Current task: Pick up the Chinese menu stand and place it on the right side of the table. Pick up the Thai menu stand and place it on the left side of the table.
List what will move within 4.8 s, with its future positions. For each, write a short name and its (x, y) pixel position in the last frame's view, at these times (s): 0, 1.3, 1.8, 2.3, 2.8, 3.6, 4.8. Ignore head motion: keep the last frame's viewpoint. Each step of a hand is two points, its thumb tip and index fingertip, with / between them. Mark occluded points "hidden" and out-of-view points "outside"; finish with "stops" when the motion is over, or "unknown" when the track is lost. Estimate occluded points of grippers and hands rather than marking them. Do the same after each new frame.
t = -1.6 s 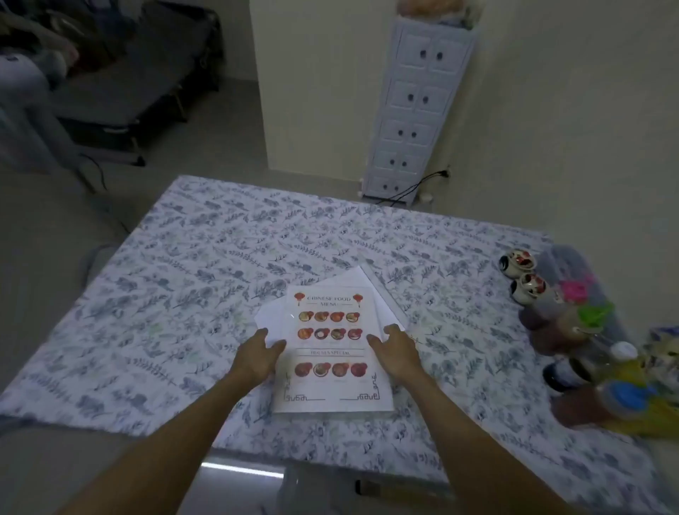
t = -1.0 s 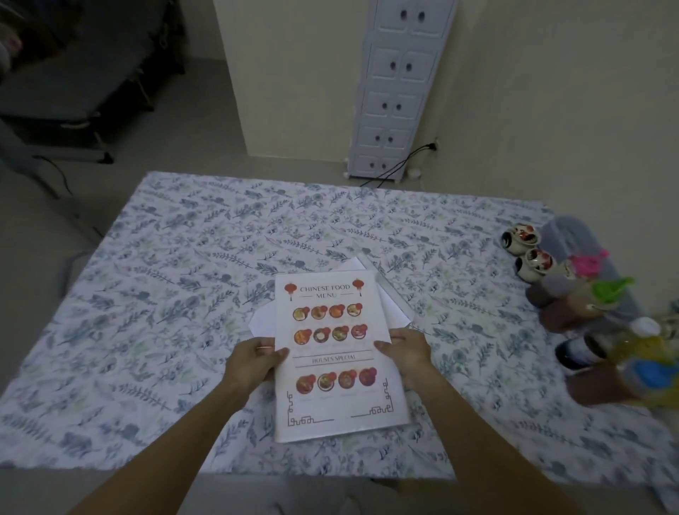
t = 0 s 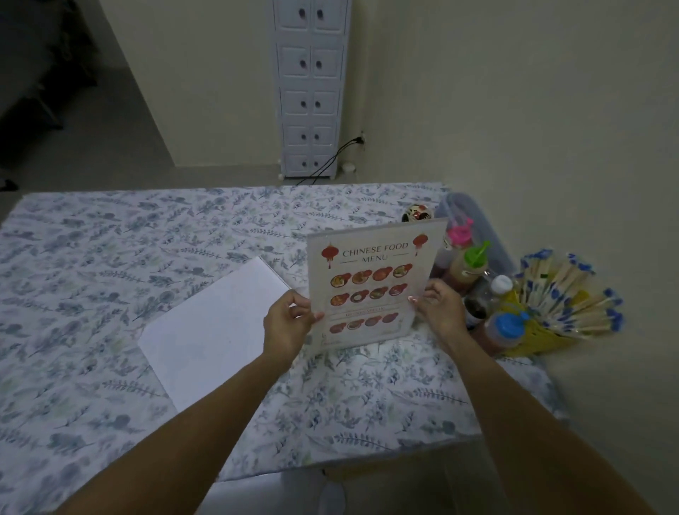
Thai food menu stand: (217, 329) (217, 329) (217, 329) (262, 338) (256, 339) (211, 327) (151, 300)
left hand: (319, 312)/(306, 313) (304, 317)/(302, 310) (198, 326)/(200, 313) (179, 312)/(180, 298) (175, 307)/(175, 304) (119, 302)/(138, 291) (49, 321)/(45, 331)
right hand: (410, 300)/(415, 293) (406, 317)/(416, 307) (275, 350)/(281, 332) (226, 359)/(267, 347) (230, 360)/(261, 342) (236, 325)/(234, 307) (186, 293)/(192, 312)

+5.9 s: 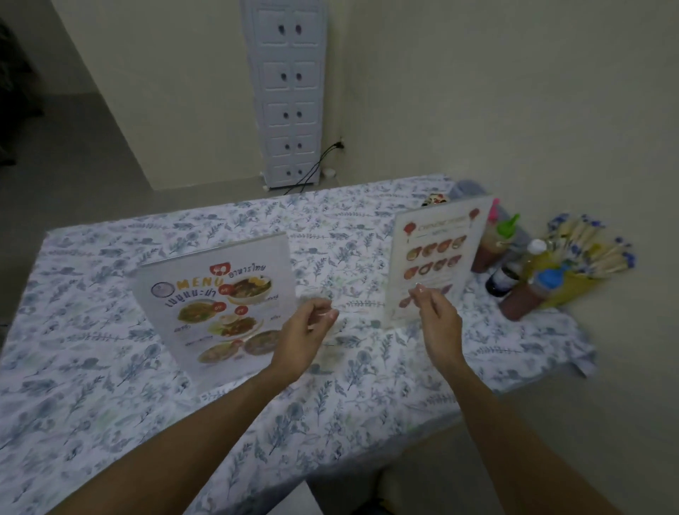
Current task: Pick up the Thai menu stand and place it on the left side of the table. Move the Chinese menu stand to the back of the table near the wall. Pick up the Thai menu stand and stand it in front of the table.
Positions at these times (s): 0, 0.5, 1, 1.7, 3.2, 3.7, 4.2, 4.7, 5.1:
Chinese food menu stand: (435, 260) (431, 260) (429, 260) (417, 169) (423, 149) (424, 149) stops
left hand: (337, 310)/(336, 304) (402, 273)/(389, 269) (400, 280)/(401, 280) (382, 182)/(385, 181) (403, 157)/(404, 158) (405, 162)/(391, 160) (428, 173)/(397, 160) (442, 231)/(398, 196) (376, 309)/(331, 272)
right hand: (426, 286)/(414, 299) (478, 255)/(478, 251) (462, 261)/(460, 259) (451, 175)/(446, 175) (448, 150)/(445, 152) (445, 158)/(455, 156) (458, 168)/(466, 153) (485, 225)/(494, 195) (432, 286)/(441, 242)

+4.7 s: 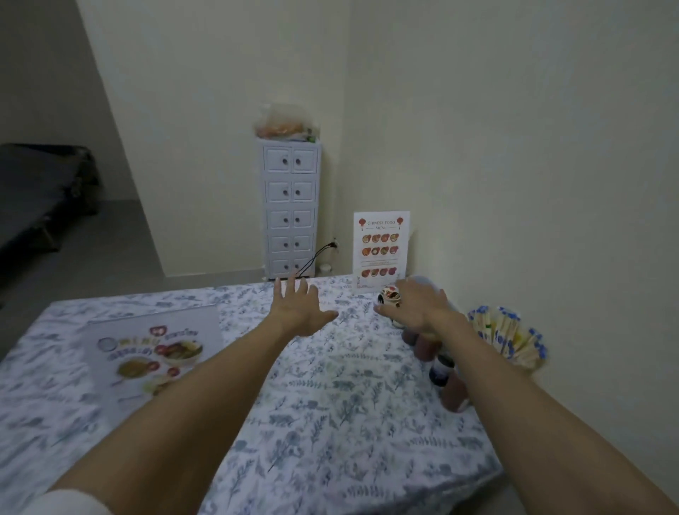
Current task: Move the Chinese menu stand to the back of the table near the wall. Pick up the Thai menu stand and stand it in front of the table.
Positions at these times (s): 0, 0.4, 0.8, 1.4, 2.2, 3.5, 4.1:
Thai food menu stand: (157, 359) (157, 359) (157, 359) (165, 372) (81, 315) (68, 267) (69, 268)
left hand: (337, 309)/(312, 281) (265, 369)/(241, 338) (154, 386)/(132, 365) (111, 379)/(114, 377) (25, 316)/(30, 315) (28, 268)/(29, 267) (24, 267)/(26, 269)
right hand: (370, 305)/(393, 284) (316, 352)/(339, 319) (222, 368)/(238, 347) (214, 366)/(215, 363) (131, 309)/(134, 315) (106, 267)/(100, 267) (104, 265)/(113, 269)

